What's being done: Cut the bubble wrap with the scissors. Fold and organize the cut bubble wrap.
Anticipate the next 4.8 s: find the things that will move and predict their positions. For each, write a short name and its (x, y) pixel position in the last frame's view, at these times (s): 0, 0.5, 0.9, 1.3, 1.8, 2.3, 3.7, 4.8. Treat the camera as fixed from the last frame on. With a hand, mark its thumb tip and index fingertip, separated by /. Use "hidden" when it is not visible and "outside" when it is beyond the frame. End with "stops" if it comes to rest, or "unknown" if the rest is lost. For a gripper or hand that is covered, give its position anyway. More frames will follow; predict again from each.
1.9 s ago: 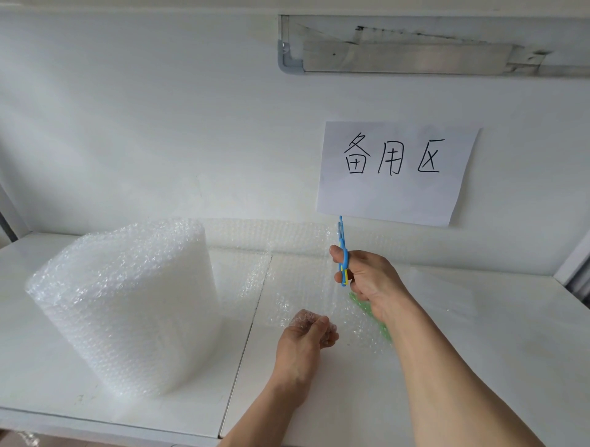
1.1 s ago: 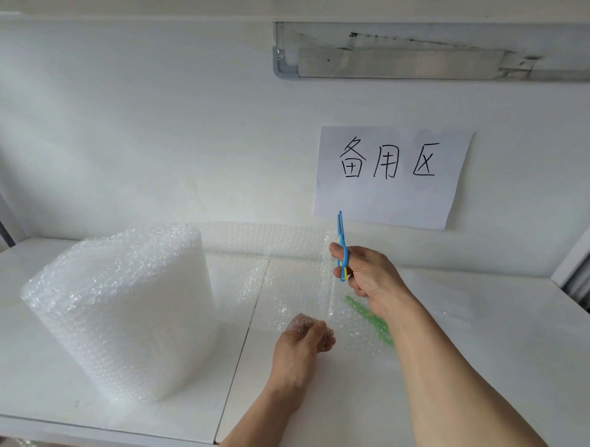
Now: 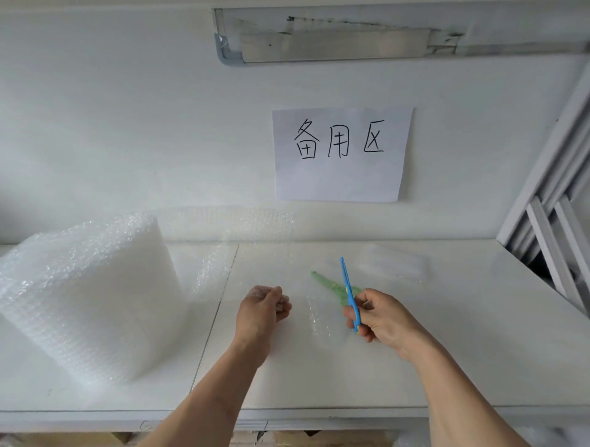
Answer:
blue scissors: (350, 297) (349, 298) (347, 298) (361, 295) (357, 299) (365, 298) stops
cut sheet of clear bubble wrap: (323, 315) (322, 318) (319, 316) (307, 322) (293, 327) (280, 335) (291, 327) (301, 336)
left hand: (278, 292)/(281, 296) (278, 291)/(282, 295) (278, 289)/(278, 294) (272, 294)/(268, 303) (268, 301)/(262, 328) (256, 321)/(260, 342) (276, 340)/(269, 362) (287, 337)/(273, 309)
right hand: (343, 311)/(353, 312) (345, 314)/(353, 315) (354, 317)/(353, 313) (365, 310)/(368, 304) (367, 311)/(369, 310) (304, 345)/(305, 329) (328, 350)/(330, 335) (342, 337)/(353, 355)

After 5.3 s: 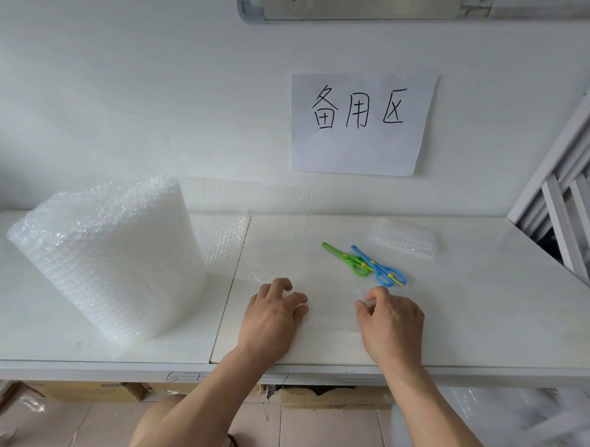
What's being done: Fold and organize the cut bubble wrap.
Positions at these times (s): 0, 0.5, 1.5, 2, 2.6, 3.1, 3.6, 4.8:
cut sheet of clear bubble wrap: (324, 306) (325, 306) (322, 309) (326, 306) (327, 296) (384, 225) (402, 226) (405, 232)
left hand: (304, 306)/(304, 302) (304, 301)/(297, 275) (309, 294)/(303, 276) (311, 300)/(285, 282) (306, 296)/(290, 278) (356, 212)/(347, 206) (385, 214)/(372, 212) (388, 239)/(385, 232)
right hand: (360, 310)/(369, 309) (362, 310)/(354, 303) (335, 315)/(348, 288) (339, 312)/(372, 303) (354, 305)/(356, 298) (418, 227)/(429, 218) (427, 233)/(437, 229) (414, 240)/(422, 245)

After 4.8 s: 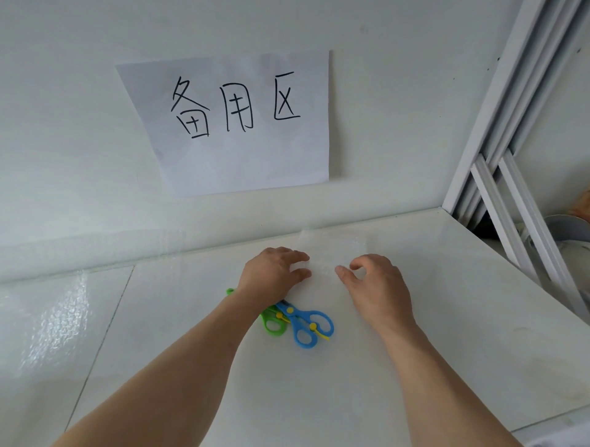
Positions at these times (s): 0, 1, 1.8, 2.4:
cut sheet of clear bubble wrap: (330, 253) (288, 248) (263, 264) (258, 264)
left hand: (311, 267)/(309, 255) (265, 255)/(253, 252) (248, 264)/(250, 249) (247, 264)/(243, 246)
right hand: (341, 265)/(352, 266) (316, 254)/(323, 240) (272, 267)/(271, 249) (265, 263)/(271, 244)

